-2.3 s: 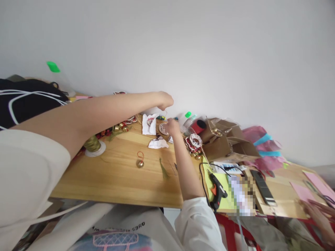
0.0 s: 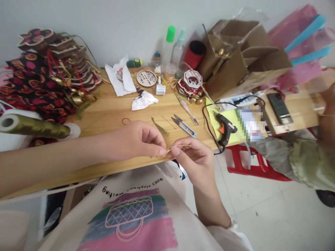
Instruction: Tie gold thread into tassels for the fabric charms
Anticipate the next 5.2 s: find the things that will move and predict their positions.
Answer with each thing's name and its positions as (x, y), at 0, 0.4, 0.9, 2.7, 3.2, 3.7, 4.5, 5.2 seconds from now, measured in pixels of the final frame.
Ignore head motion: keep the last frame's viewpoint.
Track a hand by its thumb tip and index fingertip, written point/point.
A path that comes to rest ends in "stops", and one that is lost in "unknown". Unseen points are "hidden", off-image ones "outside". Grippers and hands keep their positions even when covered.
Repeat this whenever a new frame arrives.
short gold cord: (169, 152) (182, 167) (176, 183) (150, 151) (146, 146) (141, 140) (107, 149) (116, 87)
olive-gold thread tassel: (161, 129) (161, 129) (161, 129) (161, 129) (161, 129) (161, 129) (155, 120) (105, 77)
left hand: (166, 154)/(160, 157) (174, 174)/(169, 175) (169, 195)/(160, 190) (140, 150)/(146, 153) (141, 140)/(140, 146) (131, 135)/(133, 139) (93, 146)/(103, 146) (110, 93)/(119, 95)
right hand: (169, 150)/(172, 148) (195, 158)/(197, 162) (252, 190)/(254, 195) (191, 166)/(189, 171) (145, 140)/(152, 152) (227, 183)/(223, 187) (152, 121)/(156, 117) (120, 89)/(120, 92)

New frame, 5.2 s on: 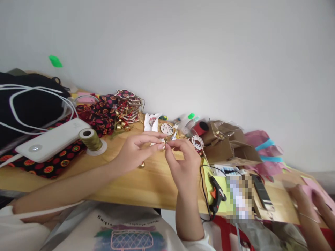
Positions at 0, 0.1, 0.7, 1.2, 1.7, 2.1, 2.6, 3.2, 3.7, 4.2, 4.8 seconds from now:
short gold cord: (165, 143) (168, 140) (181, 126) (173, 125) (173, 126) (173, 126) (176, 129) (176, 129) (179, 131) (181, 129) (179, 132)
olive-gold thread tassel: (166, 139) (167, 137) (168, 112) (169, 117) (168, 115) (168, 117) (160, 131) (168, 125) (162, 125) (159, 125) (164, 133)
left hand: (162, 145)/(163, 146) (163, 140)/(166, 141) (166, 117)/(171, 119) (168, 124)/(174, 124) (168, 122)/(173, 124) (167, 123)/(172, 125) (170, 130)/(170, 122) (169, 130)/(174, 125) (163, 121)/(165, 123) (173, 132)/(174, 127) (176, 142)/(175, 134)
right hand: (168, 145)/(166, 146) (170, 141)/(169, 142) (180, 135)/(181, 127) (176, 131)/(173, 129) (175, 131)/(172, 132) (176, 132)/(173, 129) (181, 132)/(177, 130) (180, 132)/(177, 130) (185, 123)/(183, 125) (182, 126)/(184, 131) (185, 133)/(185, 136)

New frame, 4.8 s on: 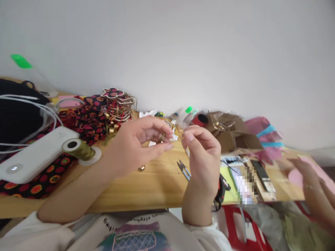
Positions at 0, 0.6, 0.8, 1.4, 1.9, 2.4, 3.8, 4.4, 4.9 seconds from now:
short gold cord: (178, 134) (170, 172) (164, 172) (171, 188) (185, 196) (184, 195) (182, 198) stops
olive-gold thread tassel: (161, 139) (168, 169) (161, 171) (167, 180) (181, 184) stops
blue-handled thread snips: (184, 171) (187, 172) (184, 169) (192, 179) (193, 214) (193, 212) stops
left hand: (177, 146)/(174, 137) (179, 181)/(173, 167) (171, 181)/(165, 167) (176, 191)/(172, 176) (188, 196)/(187, 177) stops
right hand: (185, 134)/(185, 138) (187, 179)/(186, 169) (187, 178)/(183, 168) (192, 182)/(190, 178) (196, 216)/(187, 212) (197, 212)/(187, 216) (195, 209)/(186, 215) stops

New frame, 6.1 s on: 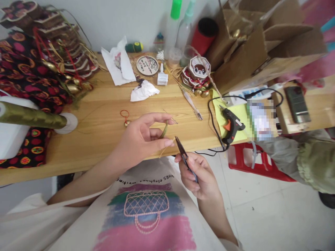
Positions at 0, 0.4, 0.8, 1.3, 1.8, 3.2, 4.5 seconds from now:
short gold cord: (166, 147) (165, 147) (166, 145) (170, 148) (168, 149) (169, 150) (170, 153)
blue-handled thread snips: (185, 157) (183, 158) (184, 157) (185, 157) (185, 158) (185, 156) (185, 167)
left hand: (174, 144)/(174, 121) (174, 143)/(172, 120) (173, 139)/(171, 127) (177, 139)/(176, 146) (176, 141)/(174, 147) (177, 142)/(175, 146) (172, 156)/(166, 159)
right hand: (187, 157)/(177, 163) (185, 156)/(175, 162) (185, 156)/(176, 162) (186, 157)/(177, 162) (186, 157)/(177, 163) (186, 156)/(179, 165) (188, 168)/(180, 177)

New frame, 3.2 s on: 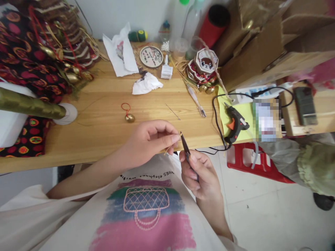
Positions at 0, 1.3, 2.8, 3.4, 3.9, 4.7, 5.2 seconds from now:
blue-handled thread snips: (188, 153) (187, 165) (188, 161) (188, 159) (195, 131) (181, 113) (181, 113)
left hand: (180, 138)/(178, 143) (175, 152)/(167, 155) (177, 148)/(170, 152) (176, 147)/(171, 150) (158, 131)/(151, 131) (99, 91)/(100, 100) unknown
right hand: (189, 153)/(181, 162) (191, 165)/(182, 174) (192, 161)/(182, 169) (191, 159)/(182, 169) (189, 129)/(191, 129) (151, 117)/(149, 118) unknown

